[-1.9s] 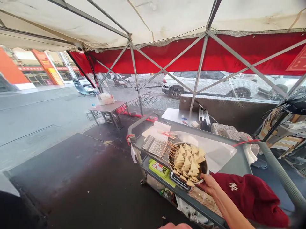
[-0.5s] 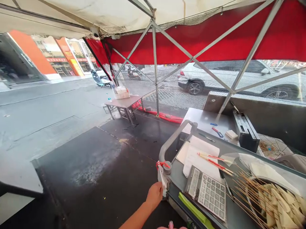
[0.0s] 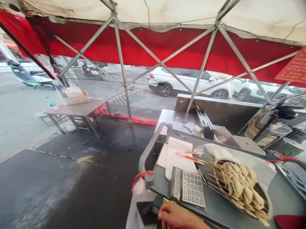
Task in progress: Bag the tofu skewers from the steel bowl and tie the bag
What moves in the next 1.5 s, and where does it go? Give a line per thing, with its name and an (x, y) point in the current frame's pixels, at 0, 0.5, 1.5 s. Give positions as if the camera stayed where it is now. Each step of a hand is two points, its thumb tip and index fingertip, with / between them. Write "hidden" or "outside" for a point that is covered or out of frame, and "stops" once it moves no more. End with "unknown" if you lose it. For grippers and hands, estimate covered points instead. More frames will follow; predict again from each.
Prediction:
clear plastic bag: (147, 206) (149, 224) (199, 200)
right hand: (163, 219)/(160, 223) outside/(159, 192) (211, 177)/(203, 171)

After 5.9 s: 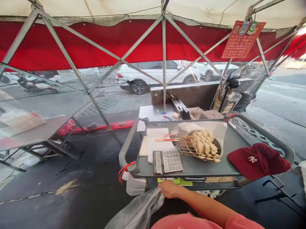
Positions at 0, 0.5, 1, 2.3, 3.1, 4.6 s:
clear plastic bag: (138, 211) (135, 170) (132, 124) (159, 138) (153, 134) (151, 120)
bunch of tofu skewers: hidden hidden hidden hidden (209, 151) (157, 132)
right hand: (160, 192)/(164, 191) (178, 160)/(174, 159) (188, 150)/(187, 151) unknown

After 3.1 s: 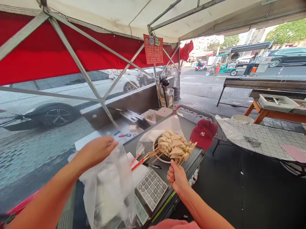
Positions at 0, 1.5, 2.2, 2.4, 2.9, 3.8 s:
clear plastic bag: (109, 188) (95, 164) (92, 155) (95, 152) (101, 156) (117, 168)
bunch of tofu skewers: (180, 153) (115, 173) (113, 176) (118, 167) (124, 168) (121, 173)
left hand: (119, 143)/(112, 151) (85, 151)/(90, 153) (95, 151)/(98, 153) (92, 155)/(92, 160) (69, 162)/(70, 163) (119, 153)/(124, 158)
right hand: (172, 159)/(176, 169) (125, 195)/(133, 191) (126, 193)/(132, 189) (125, 185)/(136, 182) (134, 182)/(144, 179) (121, 191)/(132, 184)

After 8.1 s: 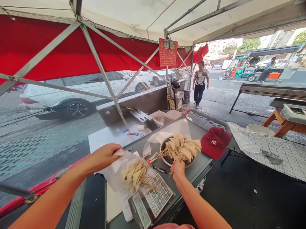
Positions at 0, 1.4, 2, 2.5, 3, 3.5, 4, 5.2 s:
clear plastic bag: (127, 173) (133, 170) (131, 170) (131, 174) (130, 175) (127, 173) (125, 175) (130, 173)
bunch of tofu skewers: (137, 174) (134, 169) hidden hidden hidden hidden hidden hidden
bunch of tofu skewers: (183, 149) (150, 179) (141, 180) (138, 184) (143, 170) (137, 174) hidden (137, 170)
left hand: (122, 156)/(118, 159) (132, 144)/(133, 151) (130, 145)/(131, 152) (140, 147)/(140, 152) (139, 155)/(136, 161) (145, 157)/(148, 149) (137, 151)/(140, 146) (139, 148)/(138, 152)
right hand: (177, 154)/(178, 162) (167, 193)/(169, 202) (148, 192)/(150, 199) (145, 203)/(152, 207) (152, 175)/(157, 176) (136, 185)/(142, 184) unknown

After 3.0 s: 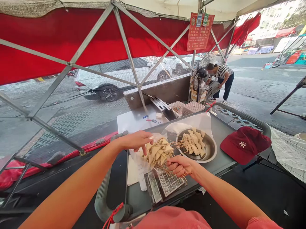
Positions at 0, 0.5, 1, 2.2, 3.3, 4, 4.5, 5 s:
clear plastic bag: (148, 156) (145, 154) (144, 155) (149, 155) (152, 154) (150, 156) (149, 157) (143, 148)
bunch of tofu skewers: (159, 155) (153, 156) hidden (155, 154) (156, 152) (156, 154) (154, 155) hidden
bunch of tofu skewers: (193, 142) (193, 142) (193, 142) (193, 142) (196, 141) (195, 143) (183, 160) (172, 159)
left hand: (157, 141)/(154, 145) (163, 143)/(166, 137) (156, 136)/(158, 132) (158, 134)/(156, 137) (156, 138)/(154, 138) (157, 139)/(156, 140) (156, 135)/(155, 136) (144, 136)/(144, 136)
right hand: (168, 161)/(172, 164) (151, 165)/(157, 167) unknown

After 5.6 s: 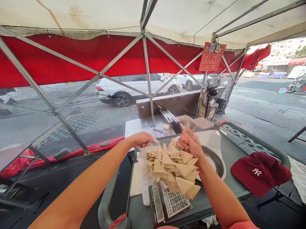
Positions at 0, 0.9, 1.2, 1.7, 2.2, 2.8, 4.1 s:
clear plastic bag: (151, 164) (155, 163) (155, 162) (155, 161) (151, 163) (151, 161) (148, 158)
bunch of tofu skewers: (176, 169) (165, 154) (165, 152) (164, 149) (163, 151) (161, 151) (154, 149)
left hand: (158, 141)/(154, 144) (159, 141)/(155, 143) (160, 140)/(156, 142) (158, 137)/(159, 136) (151, 142)/(152, 141) (143, 147)/(149, 147) (152, 135)/(154, 132)
right hand: (184, 133)/(184, 135) (179, 133)/(181, 136) (181, 135)/(183, 139) (181, 132)/(182, 134) (184, 133)/(184, 135) (184, 134)/(183, 139) (175, 141)/(173, 147)

